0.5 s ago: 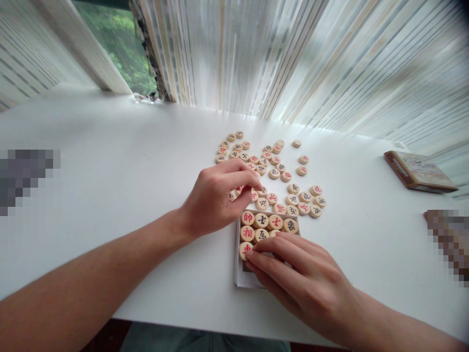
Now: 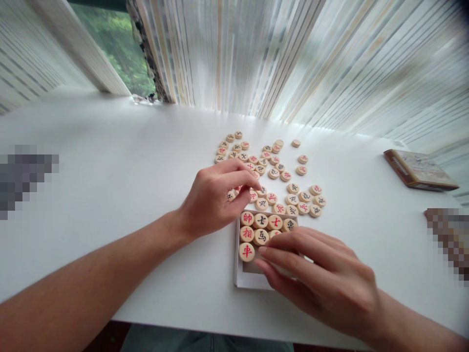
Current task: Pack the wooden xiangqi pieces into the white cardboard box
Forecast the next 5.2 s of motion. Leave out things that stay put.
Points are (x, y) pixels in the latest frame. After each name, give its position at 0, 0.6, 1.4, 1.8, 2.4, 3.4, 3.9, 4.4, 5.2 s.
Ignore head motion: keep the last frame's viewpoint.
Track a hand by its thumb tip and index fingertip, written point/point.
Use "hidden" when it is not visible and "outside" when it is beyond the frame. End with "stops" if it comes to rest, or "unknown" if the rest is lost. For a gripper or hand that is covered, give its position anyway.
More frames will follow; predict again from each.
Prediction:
left hand: (249, 185)/(260, 192) (246, 181)/(258, 190) (246, 181)/(256, 188) (244, 180)/(256, 188) (244, 180)/(256, 189) (246, 181)/(257, 189) (244, 181)/(257, 189) (243, 181)/(256, 189) (244, 180)/(253, 185)
right hand: (265, 260)/(265, 265) (317, 184)/(314, 197) (319, 173)/(314, 185) (319, 173)/(313, 185) (317, 174)/(312, 186) (324, 172)/(317, 185) (323, 172)/(317, 186) (320, 173)/(315, 186) (333, 163)/(323, 176)

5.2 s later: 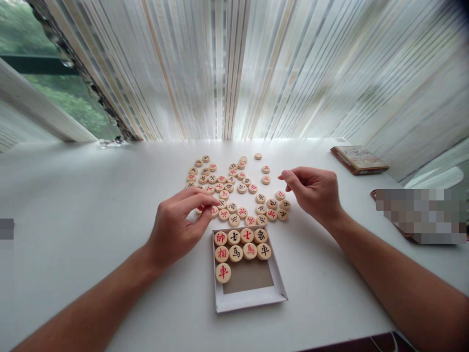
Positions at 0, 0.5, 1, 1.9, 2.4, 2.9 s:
left hand: (209, 204)/(219, 207) (213, 206)/(220, 205) (213, 207)/(223, 206) (198, 192)/(206, 191) (196, 193)/(203, 191) (201, 199)/(210, 196)
right hand: (283, 172)/(281, 184) (268, 188)/(268, 191) (264, 199)/(260, 199) (265, 192)/(260, 194) stops

